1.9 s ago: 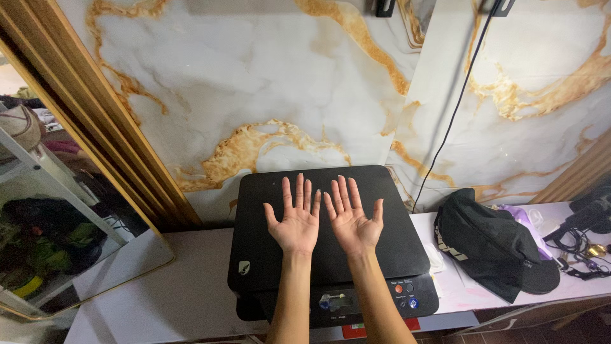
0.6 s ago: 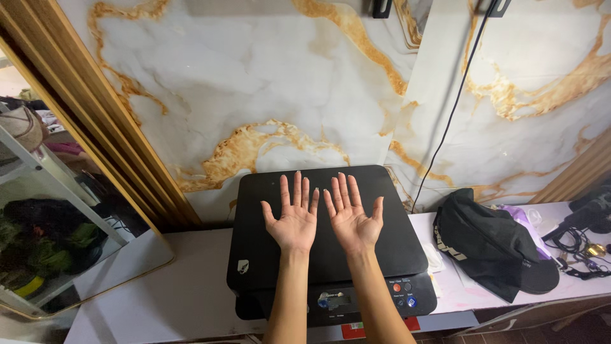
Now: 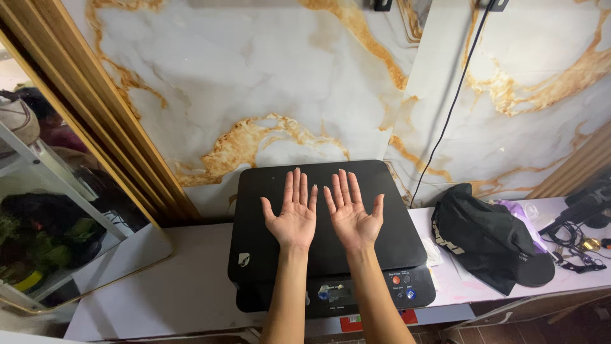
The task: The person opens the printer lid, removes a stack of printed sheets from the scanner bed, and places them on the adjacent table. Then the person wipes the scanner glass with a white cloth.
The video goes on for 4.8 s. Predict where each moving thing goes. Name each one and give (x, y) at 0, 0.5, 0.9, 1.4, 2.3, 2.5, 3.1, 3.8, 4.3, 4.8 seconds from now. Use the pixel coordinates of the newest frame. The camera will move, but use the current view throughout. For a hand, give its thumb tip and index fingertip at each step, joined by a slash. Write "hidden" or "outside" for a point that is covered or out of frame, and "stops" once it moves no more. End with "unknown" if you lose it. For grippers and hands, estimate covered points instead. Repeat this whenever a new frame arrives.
left hand: (261, 196)/(292, 171) (256, 202)/(286, 176) (255, 202)/(289, 178) (269, 203)/(302, 183) (374, 175)/(378, 162) (393, 172)/(397, 160) (433, 199)/(420, 192) (408, 234)/(396, 232) (441, 208)/(421, 196) (429, 212)/(420, 196)
right hand: (383, 193)/(350, 172) (380, 197)/(345, 176) (378, 199)/(342, 179) (383, 199)/(356, 181) (449, 177)/(433, 168) (452, 178)/(437, 170) (436, 197)/(426, 193) (409, 229)/(401, 229) (426, 206)/(416, 203) (419, 212)/(410, 200)

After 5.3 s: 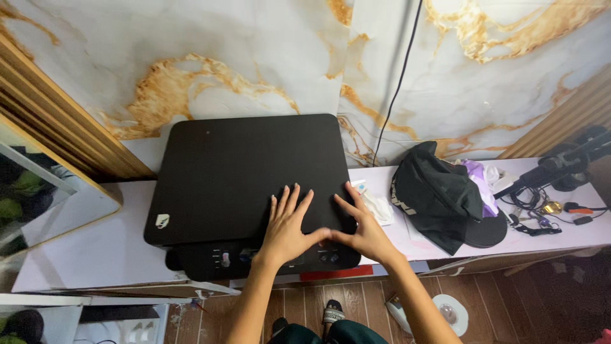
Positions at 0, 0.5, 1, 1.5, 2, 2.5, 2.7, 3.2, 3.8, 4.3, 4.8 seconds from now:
black printer lid: (251, 176) (249, 182) (247, 182) (238, 167) (232, 143) (242, 118) (247, 109) (250, 87) (252, 73) (249, 67) (253, 62)
left hand: (329, 234)/(310, 190) (308, 243)/(303, 203) (305, 239)/(306, 201) (298, 209)/(293, 181) (242, 177)/(206, 156) (241, 137)/(215, 105) (237, 116)/(214, 80) (230, 67)/(210, 20) (232, 32)/outside (224, 45)/(202, 3) (226, 95)/(205, 62)
right hand: (328, 236)/(334, 198) (326, 243)/(331, 203) (325, 239)/(329, 202) (329, 207)/(339, 178) (328, 155)/(357, 132) (325, 123)/(345, 100) (308, 114)/(326, 79) (307, 72)/(319, 27) (307, 60)/(317, 15) (306, 76)/(317, 43) (283, 116)/(288, 95)

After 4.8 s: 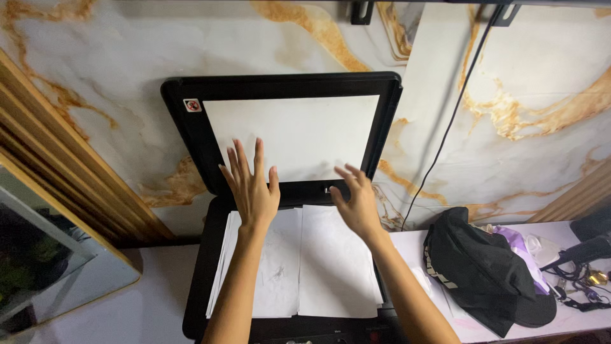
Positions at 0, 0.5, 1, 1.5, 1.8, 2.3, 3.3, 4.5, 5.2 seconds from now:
paper sheet with faint gray smudges: (270, 263) (270, 263) (262, 260) (257, 260) (237, 240) (184, 231) (186, 266) (149, 268) (149, 268)
left hand: (275, 168)/(258, 140) (249, 218)/(234, 204) (246, 239)/(221, 239) (229, 234)/(222, 237) (213, 218)/(214, 223) (169, 214)/(172, 215) (175, 256)/(177, 255) (176, 209)/(177, 201) (235, 208)/(235, 197)
right hand: (332, 190)/(338, 168) (303, 219)/(304, 210) (288, 237)/(305, 217) (289, 226)/(302, 210) (278, 210)/(288, 195) (222, 210)/(228, 205) (202, 226)/(198, 218) (204, 223)/(200, 211) (268, 226)/(267, 210)

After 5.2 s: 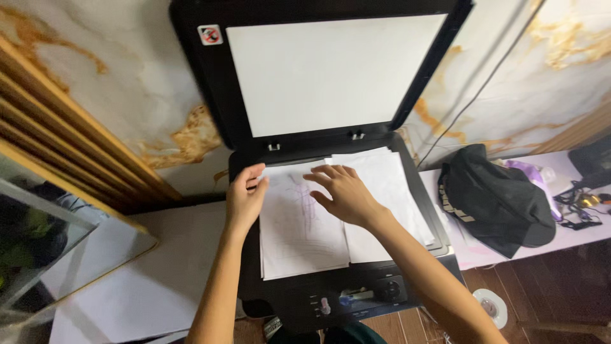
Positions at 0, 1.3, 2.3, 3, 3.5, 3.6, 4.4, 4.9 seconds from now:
paper sheet with purple scribbles: (302, 222) (300, 227) (270, 209) (205, 208) (188, 225) (196, 229) (224, 240) (208, 261)
left hand: (267, 177)/(263, 165) (272, 220)/(259, 215) (233, 204)/(234, 207) (171, 213)/(175, 213) (159, 225)/(158, 227) (169, 228)/(170, 230) (202, 238)/(194, 235) (185, 210)/(183, 206)
right hand: (312, 195)/(306, 178) (331, 226)/(342, 204) (333, 219)/(339, 205) (248, 203)/(247, 185) (230, 205)/(227, 184) (232, 204)/(229, 184) (231, 205)/(227, 189) (233, 207)/(232, 187)

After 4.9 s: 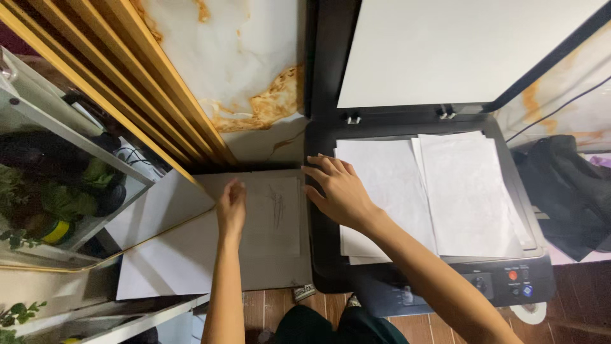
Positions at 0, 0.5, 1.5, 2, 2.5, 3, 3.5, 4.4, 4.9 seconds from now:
plain white paper sheet: (386, 191) (386, 191) (393, 217) (401, 219) (388, 208) (325, 191) (252, 192) (266, 211) (270, 240)
left hand: (243, 186)/(238, 180) (299, 186)/(296, 176) (344, 227)/(327, 223) (333, 223)/(325, 223) (317, 215)/(314, 214) (271, 204)/(269, 202) (222, 212)/(221, 211) (245, 226)/(240, 225) (240, 219)/(229, 216)
right hand: (306, 189)/(305, 167) (374, 209)/(374, 188) (425, 251)/(431, 227) (430, 249)/(434, 226) (416, 249)/(411, 223) (339, 254)/(352, 212) (268, 285)/(284, 227) (264, 254)/(289, 225) (256, 251)/(284, 219)

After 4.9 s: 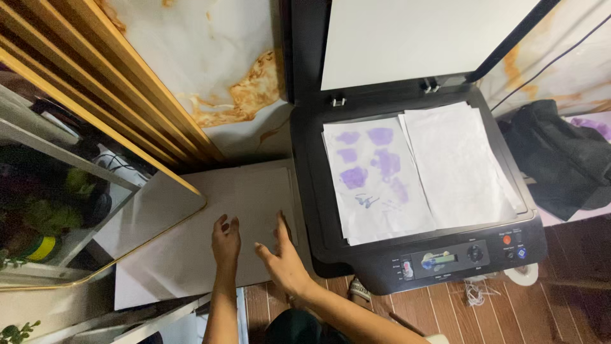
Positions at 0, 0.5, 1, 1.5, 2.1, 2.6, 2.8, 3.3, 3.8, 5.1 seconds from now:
paper sheet with purple blotches: (377, 178) (377, 178) (377, 178) (377, 178) (377, 178) (367, 187) (363, 180) (343, 169) (294, 164) (254, 208)
left hand: (235, 217)/(224, 214) (251, 194)/(251, 189) (298, 186)/(296, 176) (322, 196)/(304, 182) (336, 199)/(316, 191) (346, 200)/(332, 200) (337, 197)/(330, 198) (314, 188)/(314, 190) (268, 190)/(270, 192) (224, 221)/(226, 222)
right hand: (256, 245)/(281, 211) (294, 225)/(313, 183) (356, 209)/(374, 170) (403, 212)/(424, 179) (401, 218)/(421, 187) (401, 219)/(423, 187) (400, 218)/(422, 187) (402, 212)/(415, 185) (358, 214)/(354, 193) (263, 239)/(283, 214)

